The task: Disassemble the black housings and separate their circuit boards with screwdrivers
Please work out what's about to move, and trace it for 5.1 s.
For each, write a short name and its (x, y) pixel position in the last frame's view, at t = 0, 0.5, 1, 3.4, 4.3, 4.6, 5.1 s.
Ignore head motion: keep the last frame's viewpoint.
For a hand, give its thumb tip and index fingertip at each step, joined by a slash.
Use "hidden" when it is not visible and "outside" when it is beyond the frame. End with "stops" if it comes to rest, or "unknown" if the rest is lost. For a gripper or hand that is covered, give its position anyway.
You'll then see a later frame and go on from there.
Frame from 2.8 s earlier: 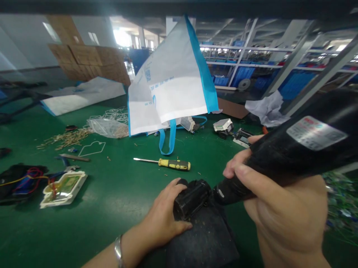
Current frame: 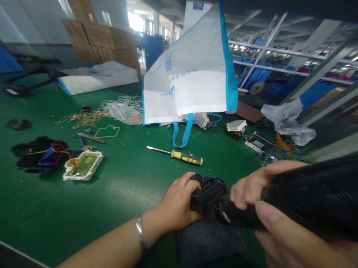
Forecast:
black corded electric screwdriver: (302, 199) hidden hidden outside (318, 154) (306, 154) (294, 153)
black plastic housing: (208, 195) (206, 191) (195, 189) (204, 203) (199, 203) stops
left hand: (200, 216)/(200, 191) (207, 217)/(197, 186) (198, 219)/(207, 191) (192, 213)/(200, 197) (193, 214)/(197, 199) (192, 214)/(197, 195) (193, 212)/(198, 192)

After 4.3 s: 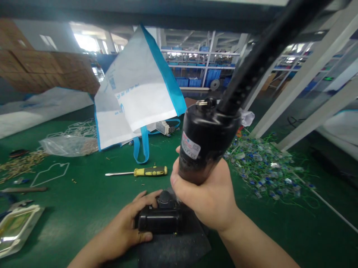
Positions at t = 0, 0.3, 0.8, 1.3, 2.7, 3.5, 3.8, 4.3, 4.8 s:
black corded electric screwdriver: (202, 145) (199, 147) (193, 148) (248, 137) (180, 178) (167, 187) (178, 176) (174, 169) (179, 167)
black plastic housing: (161, 216) (160, 215) (161, 215) (170, 213) (126, 191) (120, 188) (111, 190) (126, 195) (127, 193)
white cover with green circuit board: hidden hidden hidden hidden (154, 188) (148, 163) (145, 170) (154, 177) (155, 175)
thin white rubber gasket: hidden hidden hidden hidden (156, 192) (148, 194) hidden hidden hidden
left hand: (154, 232)/(158, 213) (153, 232)/(159, 208) (154, 230)/(159, 204) (154, 229)/(168, 205) (127, 184)/(137, 183) (116, 183)/(121, 178) (104, 189)/(118, 177) (129, 195)/(139, 177) (136, 194)/(141, 175)
right hand: (175, 173)/(181, 163) (173, 174)/(180, 163) (171, 176)/(184, 166) (207, 159)/(210, 138) (174, 186)/(170, 177) (170, 201)/(161, 190) (171, 185)/(163, 168) (165, 182)/(161, 160) (171, 185)/(160, 152)

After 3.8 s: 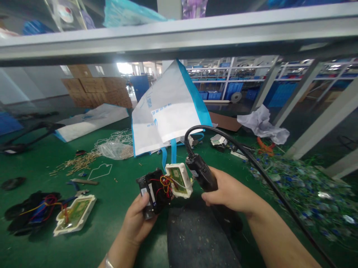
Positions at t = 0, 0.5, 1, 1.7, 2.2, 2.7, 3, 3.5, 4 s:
black corded electric screwdriver: (211, 190) (208, 183) (217, 182) (214, 189) (216, 193) (205, 199) (212, 194) (216, 193) (229, 181)
black plastic housing: (153, 193) (163, 200) (164, 199) (172, 207) (156, 212) (169, 224) (175, 225) (170, 208) (168, 204)
white cover with green circuit board: (179, 180) (188, 187) (188, 185) (198, 204) (192, 220) (207, 242) (203, 228) (192, 220) (195, 221)
thin white rubber gasket: hidden hidden hidden hidden hidden hidden (188, 191) (186, 190) (196, 177)
left hand: (149, 191)/(157, 183) (168, 200)/(172, 185) (174, 200)/(173, 184) (179, 224)/(183, 193) (146, 212)/(170, 193) (155, 234)/(187, 210) (172, 258)/(190, 204) (173, 227)/(182, 199) (166, 220)/(177, 200)
right hand: (205, 197)/(196, 180) (201, 193)/(195, 173) (211, 196)/(197, 165) (203, 192)/(195, 170) (217, 206)/(194, 180) (206, 217)/(182, 194) (211, 208)/(188, 178) (216, 209)/(191, 179) (224, 185)/(207, 157)

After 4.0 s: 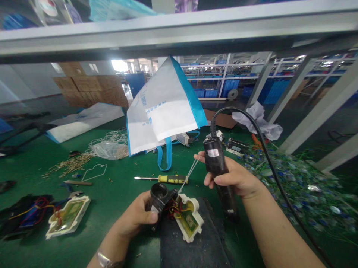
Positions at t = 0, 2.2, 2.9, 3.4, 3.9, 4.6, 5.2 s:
black corded electric screwdriver: (221, 177) (206, 181) (209, 172) (226, 173) (229, 171) (208, 177) (250, 171)
black plastic housing: (162, 202) (142, 199) (152, 196) (161, 194) (165, 202) (150, 201) (154, 196)
white cover with green circuit board: (188, 218) (171, 188) (171, 188) (178, 189) (191, 227) (187, 231) (184, 220)
right hand: (216, 182)/(200, 155) (186, 182)/(187, 170) (193, 174)/(197, 162) (196, 173)/(208, 159) (206, 176)/(210, 173) (191, 181)/(193, 169) (215, 176)/(222, 155)

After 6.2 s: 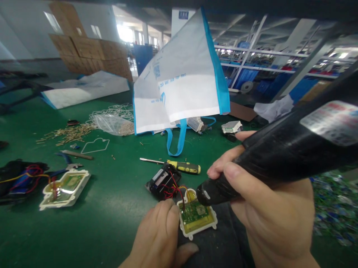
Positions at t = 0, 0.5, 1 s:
black corded electric screwdriver: (280, 153) (259, 151) (256, 150)
left hand: (198, 242)/(183, 209) (193, 240)/(184, 198) (189, 234)/(183, 199)
right hand: (222, 161)/(236, 136) (213, 156)/(225, 138) (210, 157)/(220, 149)

